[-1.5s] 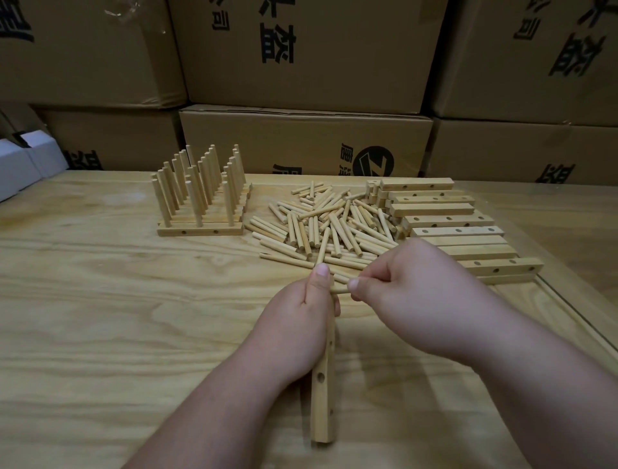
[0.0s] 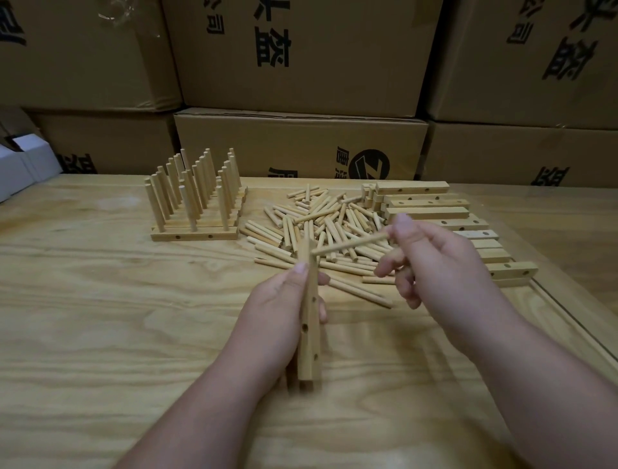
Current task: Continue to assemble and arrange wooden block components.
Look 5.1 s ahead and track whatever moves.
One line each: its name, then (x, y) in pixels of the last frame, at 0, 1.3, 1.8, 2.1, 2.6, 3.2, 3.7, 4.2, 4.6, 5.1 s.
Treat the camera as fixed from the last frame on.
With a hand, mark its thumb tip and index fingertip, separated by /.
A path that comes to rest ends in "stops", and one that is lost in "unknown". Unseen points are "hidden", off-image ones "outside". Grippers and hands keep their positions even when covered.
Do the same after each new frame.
wooden bar with holes: (308, 311) (291, 299) (296, 304) (298, 310) (294, 305) (301, 311) (296, 309) (297, 303) (297, 303) (295, 271)
wooden dowel: (351, 243) (327, 233) (330, 235) (336, 242) (322, 234) (341, 247) (332, 242) (328, 239) (331, 241) (335, 216)
wooden dowel: (359, 292) (333, 288) (331, 290) (332, 292) (326, 294) (331, 298) (327, 295) (324, 294) (324, 295) (333, 263)
left hand: (298, 258)/(330, 282) (275, 247)/(305, 261) (277, 254)/(305, 281) (277, 255)/(306, 284) (266, 255)/(301, 282) (281, 258)/(309, 289) (274, 256)/(304, 286) (274, 257)/(302, 285) (277, 256)/(304, 284) (280, 251)/(310, 276)
right hand: (395, 215)/(377, 237) (342, 295)/(330, 282) (337, 289)/(327, 288) (337, 286)/(327, 290) (332, 289)/(326, 298) (335, 287)/(339, 300) (333, 287)/(328, 297) (330, 288)/(329, 303) (331, 288)/(328, 301) (353, 257)/(343, 251)

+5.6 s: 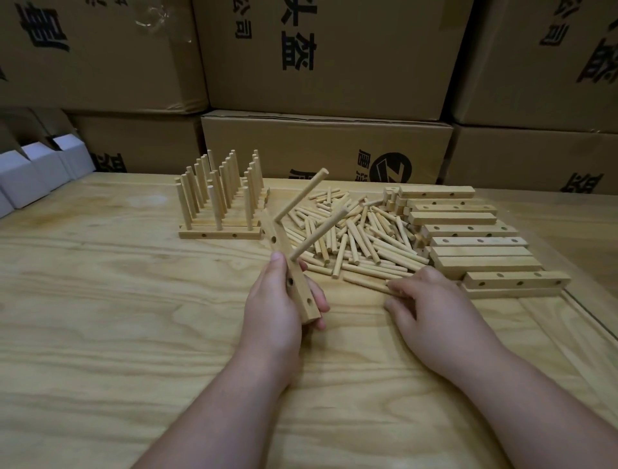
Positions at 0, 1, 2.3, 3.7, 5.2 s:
wooden bar with holes: (291, 268) (302, 264) (306, 264) (321, 262) (233, 222)
wooden dowel: (301, 195) (331, 206) (346, 211) (367, 219) (186, 183)
wooden dowel: (320, 233) (343, 246) (352, 257) (370, 266) (239, 185)
wooden dowel: (371, 285) (355, 306) (355, 317) (368, 317) (282, 183)
left hand: (274, 250)/(309, 267) (282, 246)/(317, 264) (292, 253)/(322, 284) (314, 260)/(333, 296) (340, 299)/(359, 286)
right hand: (386, 298)/(383, 286) (356, 313)/(349, 311) (336, 314)/(345, 328) (344, 318)/(345, 321) (285, 217)/(284, 208)

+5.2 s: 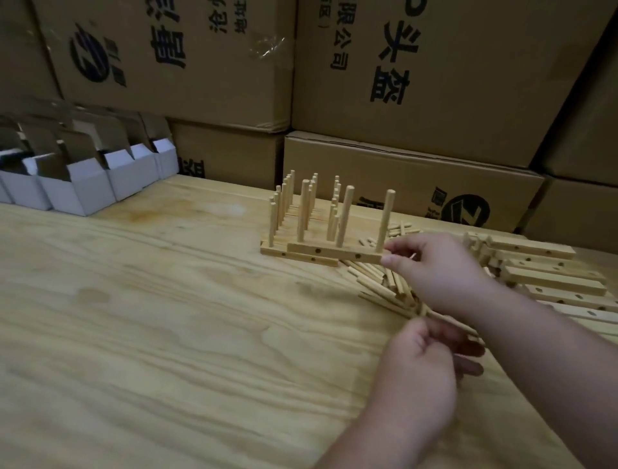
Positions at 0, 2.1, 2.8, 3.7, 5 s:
wooden bar with holes: (336, 253) (297, 263) stops
wooden dowel: (302, 211) (268, 231) stops
wooden dowel: (344, 217) (300, 236) stops
wooden dowel: (385, 220) (331, 241) stops
wooden bar with holes: outside outside outside (579, 366) (431, 352)
left hand: (442, 354)/(468, 346) (440, 363)/(463, 362) (426, 347)/(450, 343) (429, 338)/(455, 345) (426, 317)/(444, 313)
right hand: (382, 254)/(380, 245) (436, 262)/(429, 265) outside/(606, 347) (597, 373)/(586, 361) (542, 327)/(555, 375)

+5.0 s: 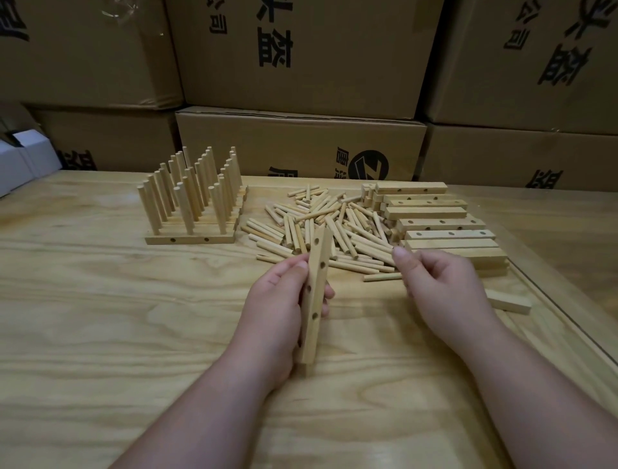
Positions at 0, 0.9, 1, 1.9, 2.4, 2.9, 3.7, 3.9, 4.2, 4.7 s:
wooden bar with holes: (315, 293) (302, 287) (303, 287) (304, 295) (309, 277) (293, 277) (303, 321) (312, 320) (306, 319) (307, 343)
wooden dowel: (386, 277) (381, 285) (381, 287) (392, 271) hidden hidden (358, 272) (362, 275) (363, 275) (342, 282)
left hand: (300, 262)/(316, 254) (294, 252)/(305, 255) (294, 252)/(310, 255) (296, 286)/(331, 250) (333, 284)/(346, 288) (289, 254)/(317, 264) (309, 260)/(313, 256) (318, 262)/(321, 270) (319, 264)/(322, 276) (303, 247)/(333, 291)
right hand: (392, 249)/(409, 287) (378, 283)/(373, 280) (373, 285)/(370, 284) (376, 259)/(365, 243) (345, 283)/(333, 254) (370, 262)/(353, 245) (348, 277)/(345, 266) (352, 278)/(349, 270) (355, 277)/(348, 265) (348, 280)/(341, 282)

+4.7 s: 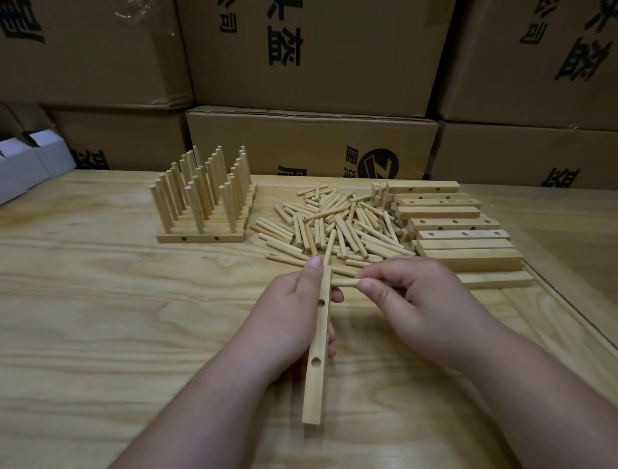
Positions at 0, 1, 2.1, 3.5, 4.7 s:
wooden bar with holes: (318, 343) (318, 342) (296, 285) (303, 287) (325, 303)
wooden dowel: (353, 282) (351, 282) (330, 223) (347, 231) (372, 253)
wooden dowel: (357, 273) (357, 273) (357, 273) (343, 282) (348, 300)
left hand: (315, 247)/(344, 292) (312, 250)/(351, 284) (281, 252)/(319, 265) (289, 244)/(324, 267) (313, 256)/(327, 289)
right hand: (360, 281)/(352, 283) (353, 280)/(343, 288) (371, 286)/(358, 271) (343, 289)/(340, 278) (350, 294)/(345, 307)

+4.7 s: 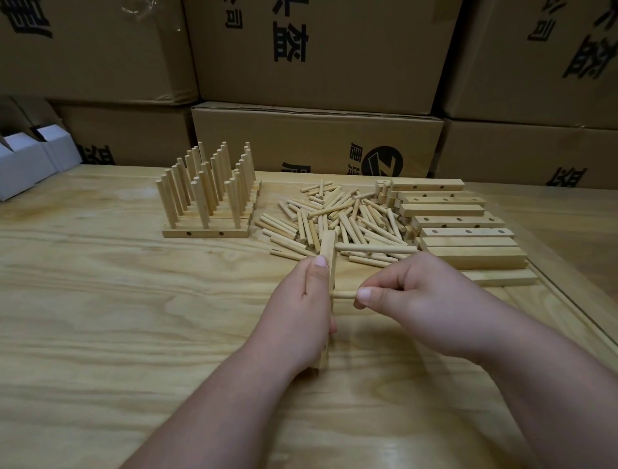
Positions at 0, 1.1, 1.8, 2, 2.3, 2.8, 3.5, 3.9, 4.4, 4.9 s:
wooden bar with holes: (328, 298) (275, 272) (274, 267) (264, 258) (247, 252) (264, 253) (261, 247) (271, 248) (270, 258) (282, 247)
wooden dowel: (376, 249) (269, 200) (267, 196) (259, 186) (258, 185) (299, 198) (300, 201) (310, 204) (281, 194) (281, 182)
wooden dowel: (351, 295) (291, 226) (292, 224) (290, 224) (285, 227) (309, 245) (310, 250) (316, 252) (310, 226) (314, 215)
wooden dowel: (291, 256) (300, 262) (337, 236) (318, 271) (303, 285) (309, 295) (316, 300) (315, 299) (323, 265) (339, 248)
left hand: (317, 252)/(331, 284) (249, 242)/(290, 256) (243, 237)/(284, 245) (230, 233)/(271, 227) (214, 225)/(259, 223) (238, 223)/(282, 231) (241, 229)/(276, 235) (253, 225)/(287, 233) (246, 232)/(279, 229) (257, 233)/(295, 228)
right hand: (353, 289)/(349, 302) (320, 289)/(311, 263) (365, 256)/(360, 258) (353, 277)/(347, 269) (341, 292)/(336, 286) (318, 300)/(311, 290) (314, 304)/(306, 301) (317, 302)/(304, 297) (320, 279)/(332, 267) (315, 286)/(313, 294)

